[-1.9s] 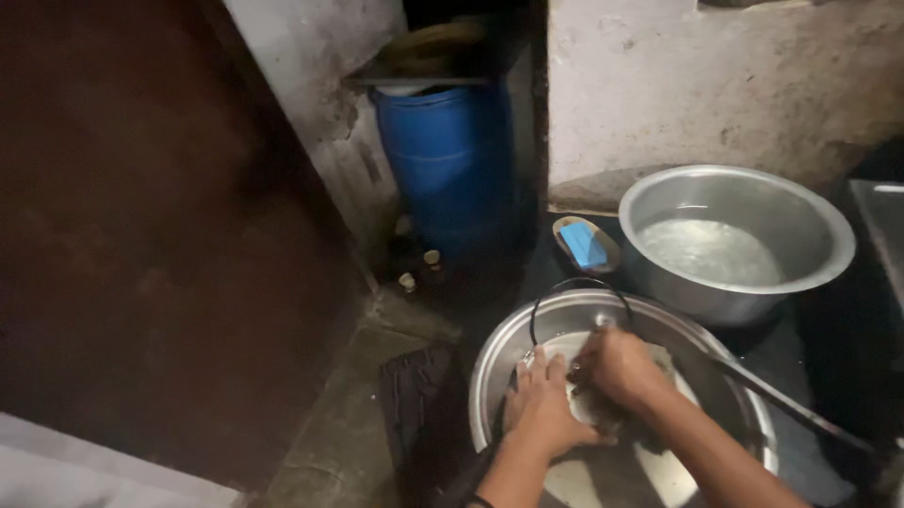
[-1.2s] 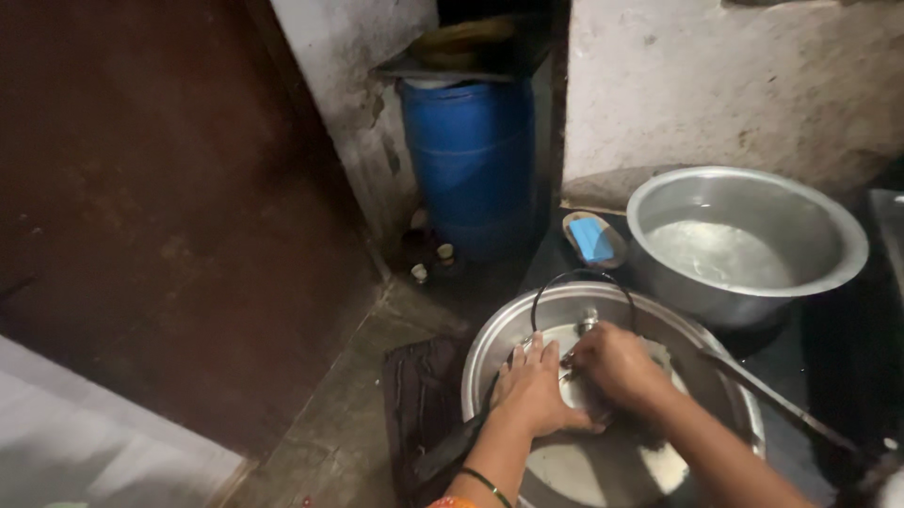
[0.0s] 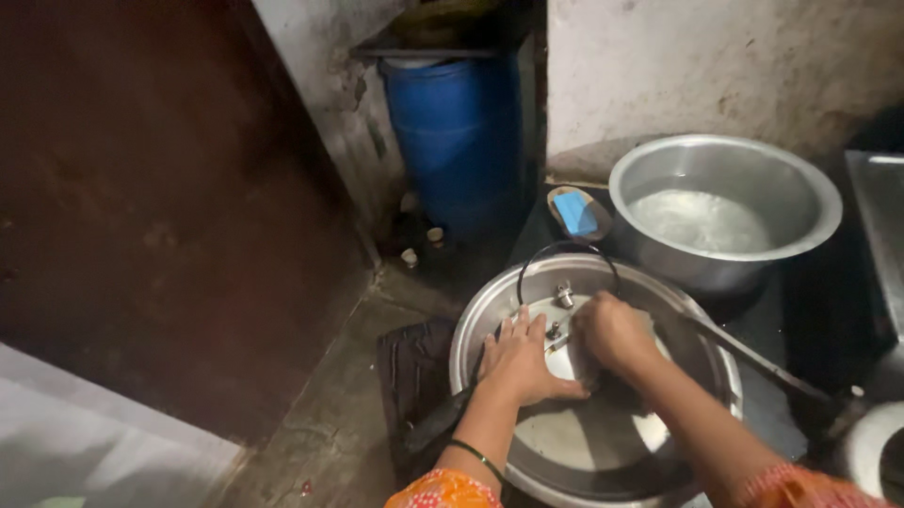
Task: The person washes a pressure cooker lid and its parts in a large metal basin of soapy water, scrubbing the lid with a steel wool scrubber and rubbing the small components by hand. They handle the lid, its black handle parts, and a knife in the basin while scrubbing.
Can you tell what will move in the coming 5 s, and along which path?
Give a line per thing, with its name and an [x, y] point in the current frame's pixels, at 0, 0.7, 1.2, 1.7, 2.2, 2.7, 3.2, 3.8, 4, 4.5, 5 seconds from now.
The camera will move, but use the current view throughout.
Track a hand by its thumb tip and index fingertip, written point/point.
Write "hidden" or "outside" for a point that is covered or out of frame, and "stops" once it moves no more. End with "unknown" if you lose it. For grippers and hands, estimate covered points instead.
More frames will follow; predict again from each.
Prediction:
pressure cooker lid with long handle: [558, 349] [561, 354] [559, 347] [561, 359] [552, 351] [548, 354] stops
left hand: [585, 396]/[539, 312] [584, 398]/[544, 315] [583, 396]/[539, 311] [534, 352]/[527, 351] [531, 366]/[541, 344] stops
right hand: [588, 326]/[587, 330] [571, 322]/[566, 325] [573, 324]/[573, 327] [595, 371]/[591, 354] [532, 399]/[546, 378] [562, 398]/[554, 382] [583, 384]/[580, 370] [591, 370]/[591, 362] [573, 384]/[570, 376] [614, 367]/[615, 359] [600, 375]/[601, 373]

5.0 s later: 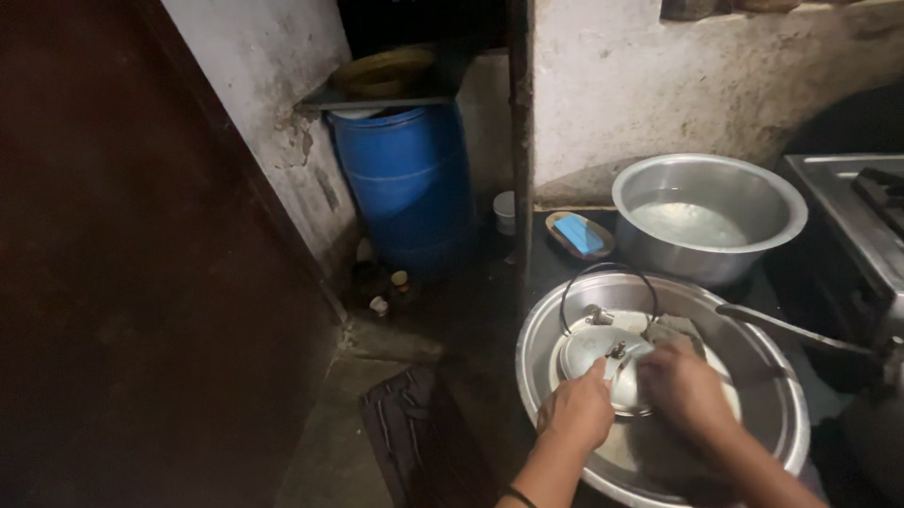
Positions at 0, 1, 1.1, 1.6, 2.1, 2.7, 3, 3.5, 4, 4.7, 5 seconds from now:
pressure cooker lid with long handle: [610, 364] [606, 360] [611, 365] [617, 369] [647, 348] [636, 357] [639, 366] [626, 366] [640, 378] [636, 380] [631, 379]
steel wool scrubber: hidden hidden hidden [681, 380] [723, 357] [658, 383] [667, 379] [663, 418] [665, 429] stops
left hand: [607, 382]/[601, 360] [602, 379]/[597, 357] [600, 385]/[595, 358] [606, 383]/[598, 358] [617, 373]/[608, 361] [636, 392]/[621, 393] [615, 383]/[610, 404] [589, 357]/[578, 358] [635, 381]/[601, 335] [650, 385]/[605, 337] [623, 385]/[599, 338]
right hand: [648, 374]/[646, 372] [631, 399]/[624, 390] [663, 379]/[661, 369] [689, 381]/[696, 372] [725, 372]/[734, 343] [660, 402]/[659, 372] [678, 392]/[670, 360] [665, 362]/[677, 353] [662, 382]/[675, 372] stops

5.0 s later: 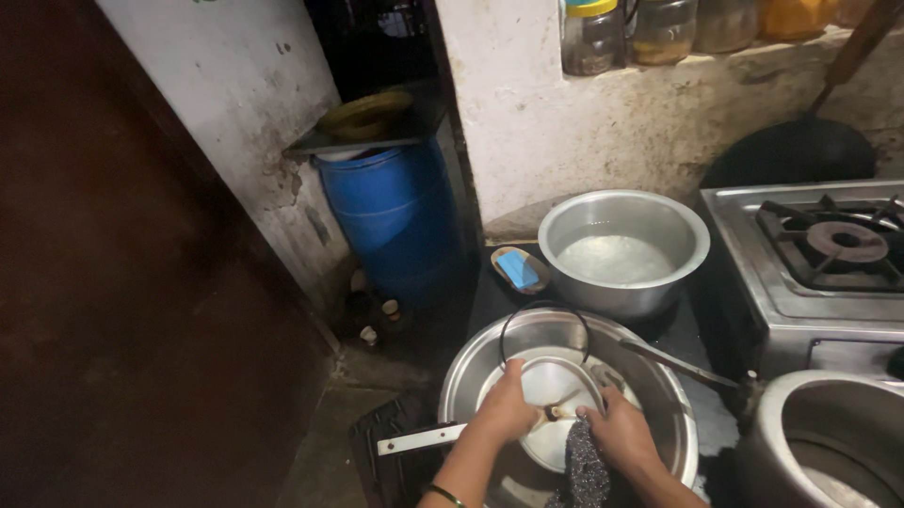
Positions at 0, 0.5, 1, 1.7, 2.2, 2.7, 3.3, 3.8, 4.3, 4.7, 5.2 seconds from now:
pressure cooker lid with long handle: [554, 409] [557, 411] [556, 409] [557, 410] [558, 408] [556, 409] [557, 403] [537, 396] [541, 391] [542, 394] [543, 399]
steel wool scrubber: [585, 460] [587, 464] [583, 467] [585, 463] [582, 464] [578, 468] [576, 457] [550, 459] [541, 463] [551, 452] [557, 468]
left hand: [535, 416]/[520, 370] [552, 418]/[522, 371] [543, 407]/[524, 358] [544, 417]/[549, 341] [544, 413]/[528, 352] [550, 410]/[527, 354] [495, 392]/[505, 416] [525, 405]/[513, 391] [527, 394]/[522, 384] [530, 399]/[519, 392] [524, 393]/[518, 392]
right hand: [583, 410]/[601, 400] [584, 410]/[601, 396] [582, 409]/[599, 391] [585, 411]/[602, 392] [584, 408]/[603, 404] [583, 410]/[603, 406] [600, 414]/[599, 405] [592, 427]/[565, 398] [577, 418]/[551, 403] [587, 410]/[583, 400] [549, 413]/[547, 404]

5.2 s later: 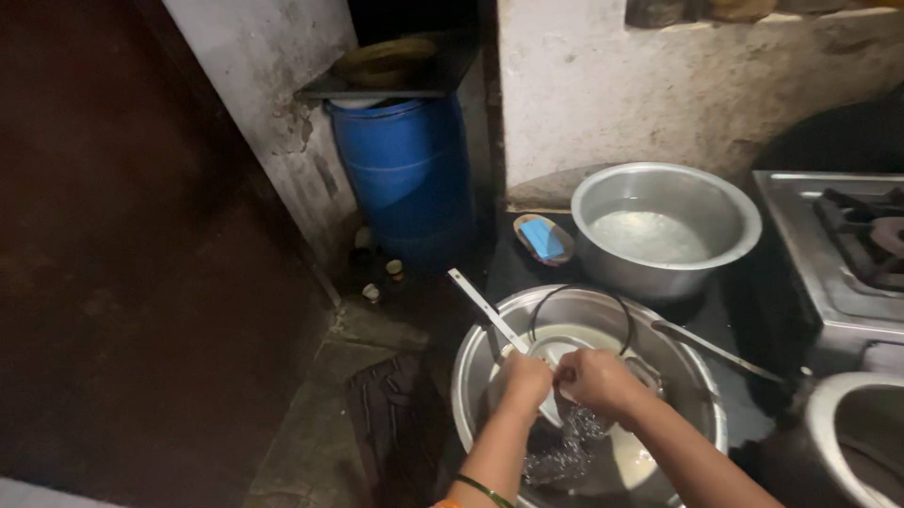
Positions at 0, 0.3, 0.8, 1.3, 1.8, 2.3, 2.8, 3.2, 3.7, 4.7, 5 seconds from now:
steel wool scrubber: [568, 444] [560, 461] [560, 458] [562, 455] [595, 445] [544, 365] [555, 382] [556, 371] [548, 380] [552, 383] [557, 417]
left hand: [541, 368]/[532, 366] [541, 363]/[529, 361] [537, 359]/[530, 324] [533, 364]/[522, 329] [535, 366]/[523, 333] [532, 364]/[515, 331] [544, 363]/[549, 350] [546, 337]/[549, 341] [540, 328]/[531, 334] [544, 334]/[543, 346] [541, 334]/[531, 349]
right hand: [564, 390]/[561, 380] [555, 378]/[567, 380] [567, 396]/[552, 381] [574, 408]/[587, 404] [595, 396]/[600, 376] [559, 385]/[550, 370] [559, 404]/[548, 375] [557, 385]/[568, 382] [541, 390]/[547, 371] [552, 399]/[555, 373] [551, 373]/[567, 374]

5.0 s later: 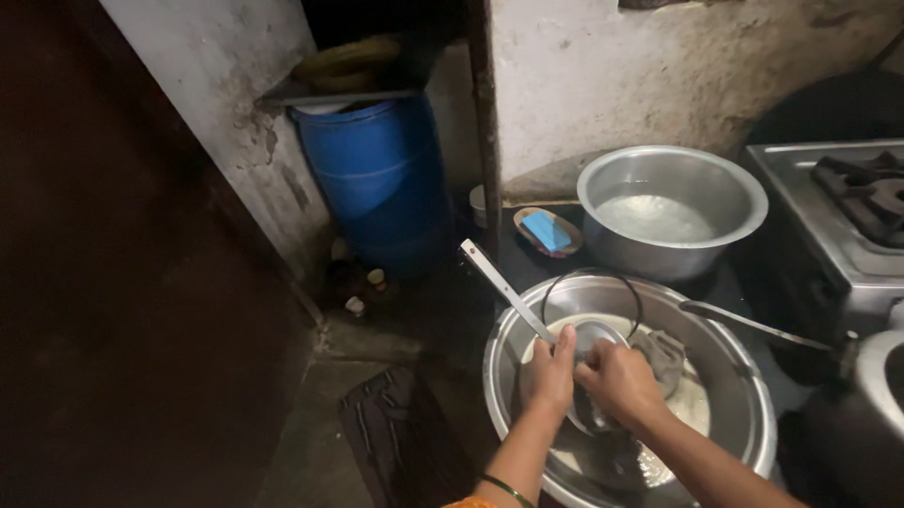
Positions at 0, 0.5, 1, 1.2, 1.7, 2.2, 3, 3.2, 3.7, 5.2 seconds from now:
pressure cooker lid with long handle: [593, 370] [591, 370] [599, 373] [595, 370] [596, 374] [598, 372] [606, 381] [612, 376] [606, 388] [622, 368]
steel wool scrubber: [596, 412] [595, 410] [592, 379] [605, 427] [635, 355] [591, 364] [587, 371] [588, 361] [609, 382] [620, 430]
left hand: [570, 329]/[555, 345] [568, 331]/[557, 343] [570, 329]/[563, 333] [569, 332]/[560, 340] [546, 335]/[556, 346] [555, 331]/[564, 353] [555, 335]/[575, 344] [557, 336]/[569, 349] [562, 341]/[565, 352] [598, 396]/[563, 369]
right hand: [584, 368]/[599, 366] [581, 371]/[598, 369] [586, 386]/[589, 371] [582, 363]/[602, 370] [633, 359]/[636, 360] [605, 382]/[593, 364] [591, 380]/[586, 371] [600, 376]/[593, 374] [618, 376]/[621, 378] [611, 374]/[626, 380]

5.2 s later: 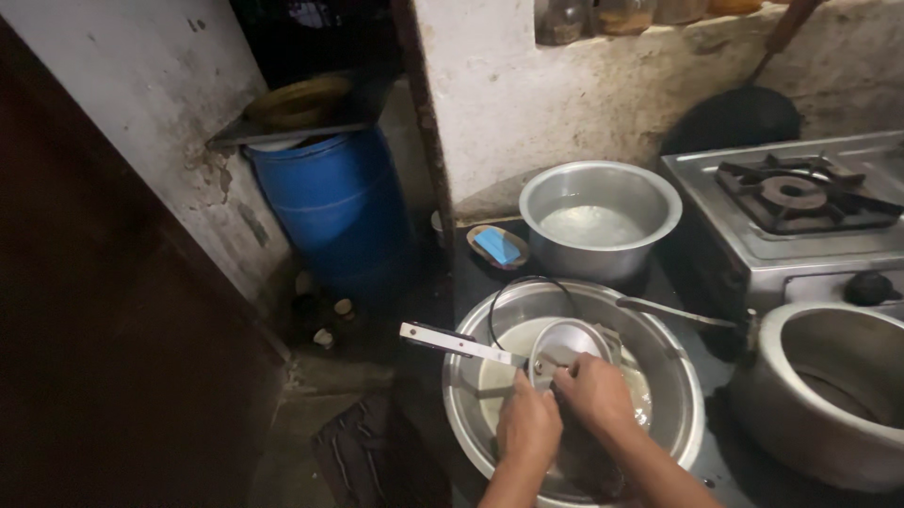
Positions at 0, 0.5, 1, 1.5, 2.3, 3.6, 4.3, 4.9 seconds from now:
pressure cooker lid with long handle: [568, 364] [563, 361] [564, 363] [559, 362] [554, 366] [554, 361] [534, 360] [535, 350]
steel wool scrubber: [572, 423] [571, 411] [569, 398] [567, 456] [580, 437] [577, 409] [566, 418] [566, 418]
grey scrubbing cloth: [613, 347] [613, 347] [613, 347] [613, 347] hidden [607, 350] [549, 352] [540, 347]
left hand: [548, 393]/[516, 372] [545, 395]/[514, 374] [551, 378]/[553, 369] [564, 383]/[550, 363] [554, 376]/[541, 370] [539, 379]/[491, 348] [512, 357]/[503, 337] [515, 347]/[506, 332]
right hand: [559, 372]/[575, 376] [555, 375]/[569, 378] [567, 412]/[571, 377] [570, 417]/[568, 377] [604, 360]/[613, 338] [599, 396]/[606, 372] [543, 378]/[532, 352] [545, 353]/[558, 355]

